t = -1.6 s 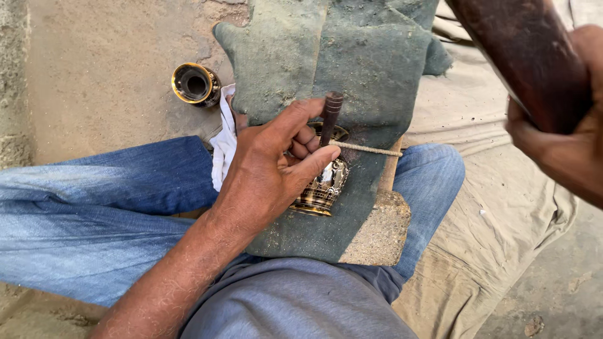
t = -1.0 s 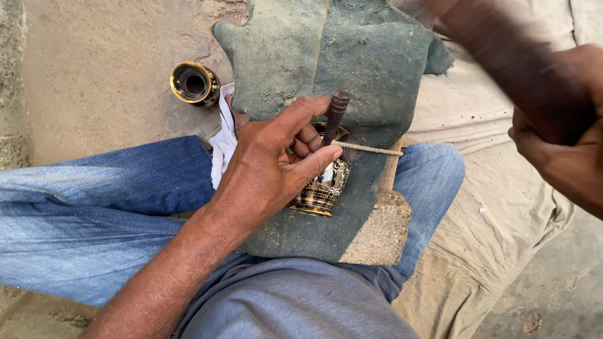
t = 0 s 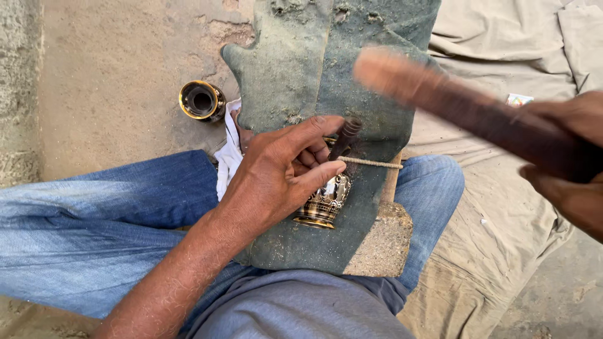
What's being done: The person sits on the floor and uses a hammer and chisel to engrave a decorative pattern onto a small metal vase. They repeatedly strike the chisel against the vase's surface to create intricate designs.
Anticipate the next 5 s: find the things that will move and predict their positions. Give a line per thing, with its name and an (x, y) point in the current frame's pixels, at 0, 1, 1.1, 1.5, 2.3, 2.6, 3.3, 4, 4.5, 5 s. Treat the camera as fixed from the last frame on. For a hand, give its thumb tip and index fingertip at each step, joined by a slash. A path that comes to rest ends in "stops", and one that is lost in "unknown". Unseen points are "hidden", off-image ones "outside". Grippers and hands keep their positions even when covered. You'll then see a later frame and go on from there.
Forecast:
dark wooden mallet stick: (479, 113) (475, 108) (499, 64) (559, 56) (556, 142) (444, 232) (445, 216) (482, 239) (597, 187) (536, 117)
dark metal chisel: (343, 143) (347, 131) (348, 130) (354, 130) (355, 182) hidden hidden (361, 195) (352, 113) (364, 131)
left hand: (339, 169)/(340, 120) (347, 163)/(346, 126) (347, 163)/(348, 123) (349, 165)/(353, 119) (339, 213)/(344, 177) (349, 276)/(360, 257) (469, 338)/(505, 280) (353, 236)/(354, 192) (351, 150)/(356, 118) (355, 161)/(366, 123)
right hand: (516, 159)/(535, 155) (512, 146)/(513, 103) (525, 139)/(538, 102) (533, 143)/(546, 96) (496, 194)/(561, 136) (412, 228)/(429, 208) (419, 208)/(455, 177) (460, 232)/(466, 199) (566, 166)/(565, 145) (461, 190)/(479, 160)

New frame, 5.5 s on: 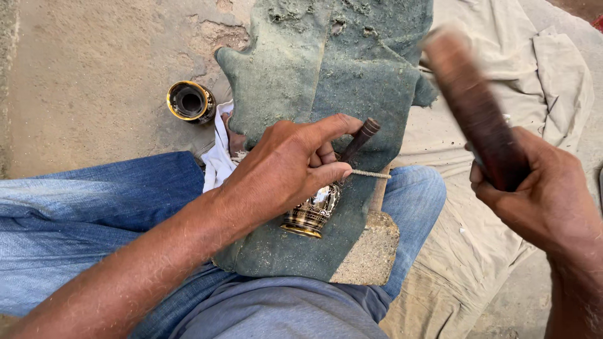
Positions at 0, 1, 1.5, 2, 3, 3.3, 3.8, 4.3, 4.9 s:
dark wooden mallet stick: (476, 111) (490, 144) (554, 162) (554, 178) (505, 203) (551, 224) (538, 223) (540, 198) (449, 96)
dark metal chisel: (356, 143) (372, 155) (374, 161) (376, 168) (376, 176) (377, 162) (376, 166) (316, 141) (314, 142)
left hand: (349, 173)/(361, 130) (356, 182)/(379, 140) (356, 190)/(385, 149) (351, 195)/(385, 156) (351, 201)/(387, 168) (358, 190)/(382, 157) (351, 191)/(371, 162) (320, 176)/(316, 144) (316, 177)/(309, 128)
right hand: (478, 183)/(486, 159) (494, 206)/(501, 191) (486, 206)/(508, 182) (476, 226)/(493, 215) (467, 237)/(491, 220) (467, 232)/(490, 224) (507, 210)/(552, 201) (475, 215)/(504, 200) (495, 154)/(495, 117)

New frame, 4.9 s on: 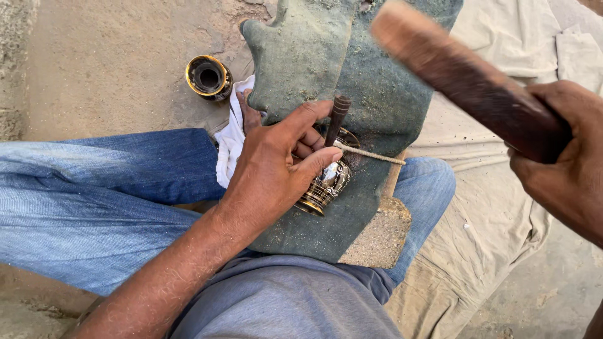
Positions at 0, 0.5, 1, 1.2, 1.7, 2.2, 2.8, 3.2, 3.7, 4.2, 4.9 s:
dark wooden mallet stick: (471, 85) (450, 106) (490, 86) (423, 143) (434, 155) (562, 247) (519, 214) (547, 265) (586, 309) outside outside
dark metal chisel: (334, 122) (334, 126) (302, 122) (296, 150) (302, 146) (380, 150) (394, 178) (395, 197) (392, 162) (395, 172) (395, 167)
black and gold engraved vase: (326, 175) (326, 175) (326, 175) (326, 175) (333, 173) (315, 192) stops
left hand: (335, 157)/(330, 107) (335, 160)/(333, 122) (317, 157)/(310, 116) (292, 177)/(292, 139) (307, 179)/(308, 152) (362, 183)/(378, 138) (367, 202)/(408, 167) (369, 214)/(404, 190) (372, 198)/(401, 157) (374, 198)/(409, 159) (375, 194)/(405, 152)
right hand: (514, 146)/(517, 108) (497, 138)/(494, 110) (486, 161)/(496, 126) (388, 202)/(387, 168) (384, 210)/(396, 170) (498, 249)/(548, 204) (480, 272)/(515, 249) (491, 288)/(515, 287) (510, 299)/(553, 282) (525, 243)/(546, 224) (532, 231)/(561, 200)

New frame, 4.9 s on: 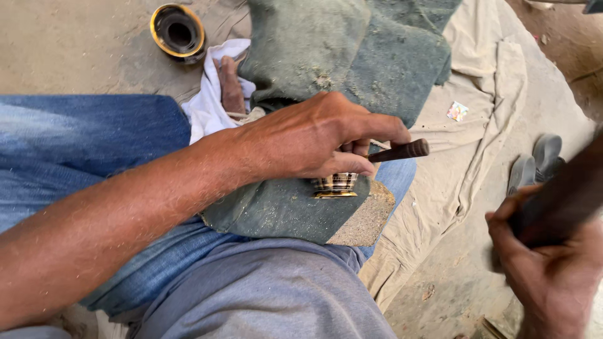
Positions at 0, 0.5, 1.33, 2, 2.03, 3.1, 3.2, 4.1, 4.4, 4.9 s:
dark wooden mallet stick: (563, 196) (525, 198) (421, 158) (372, 136) (371, 136) (469, 60) (462, 74) (447, 51) (463, 113) (438, 73)
dark metal chisel: (396, 153) (394, 153) (302, 113) (299, 123) (299, 124) (324, 105) (321, 102) (324, 107) (327, 114) (326, 104)
black and gold engraved vase: (334, 180) (334, 180) (334, 180) (337, 152) (336, 152) (328, 154) stops
left hand: (372, 177)/(407, 139) (370, 178)/(405, 138) (300, 145)/(304, 109) (297, 154)/(306, 115) (296, 154)/(305, 114) (339, 127)/(318, 121) (337, 126)/(317, 120) (339, 128)/(320, 124) (340, 127)/(327, 112) (338, 128)/(329, 107)
right hand: (487, 211)/(513, 186) (494, 219)/(516, 212) (377, 192)/(384, 169) (328, 167)/(344, 130) (333, 167)/(347, 135) (513, 101)/(527, 51) (512, 101)/(523, 52) (496, 122)/(519, 71) (490, 127)/(518, 69) (483, 134)/(504, 74)

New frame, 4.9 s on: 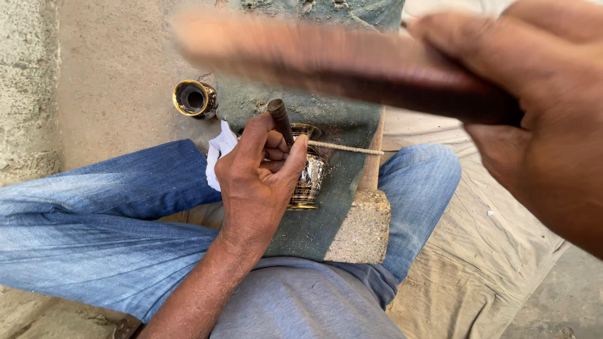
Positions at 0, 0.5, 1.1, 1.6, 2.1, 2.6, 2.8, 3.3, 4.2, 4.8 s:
dark wooden mallet stick: (353, 66) (379, 51) (411, 44) (576, 87) (390, 39) (410, 65) (422, 104) (377, 158) (532, 5) (472, 38)
dark metal chisel: (283, 123) (286, 123) (288, 123) (285, 131) (292, 128) (293, 128) (258, 138) (271, 150) (319, 113) (319, 110)
left hand: (305, 142)/(286, 126) (305, 142)/(290, 120) (307, 142)/(288, 120) (308, 145)/(286, 146) (313, 142)/(288, 140) (315, 141)/(296, 124) (278, 160)/(266, 135) (276, 176)/(278, 147) (324, 148)/(316, 99) (321, 145)/(314, 99)
right hand: (438, 114)/(431, 41) (456, 89)/(440, 31) (493, 88)/(501, 65) (499, 91)/(504, 51) (461, 107)/(454, 56) (507, 99)/(503, 57) (398, 160)/(401, 135) (321, 219)/(339, 167) (526, 112)/(544, 53) (547, 101)/(537, 61)

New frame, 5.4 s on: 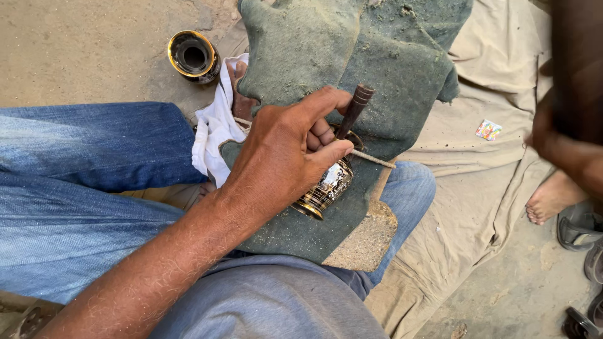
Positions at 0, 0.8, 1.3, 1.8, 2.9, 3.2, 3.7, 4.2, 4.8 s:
dark wooden mallet stick: (579, 71) (475, 99) (574, 46) (560, 49) (461, 84) (466, 81) (575, 56) (577, 123) (553, 209)
dark metal chisel: (351, 113) (347, 109) (343, 107) (338, 108) (335, 113) (336, 113) (332, 115) (356, 123) (371, 122)
left hand: (349, 147)/(352, 102) (347, 144)/(347, 100) (342, 142)/(343, 99) (342, 142)/(336, 100) (340, 144)/(333, 104) (340, 144)/(334, 101) (343, 148)/(328, 123) (353, 158)/(351, 126) (357, 157)/(369, 125)
right hand: (518, 138)/(521, 110) (532, 135)/(532, 109) (517, 102)/(535, 88) (506, 105)/(512, 87) (530, 119)/(515, 80) (525, 123)/(516, 85) (510, 107)/(533, 70) (516, 152)/(527, 123) (526, 183)/(547, 176)

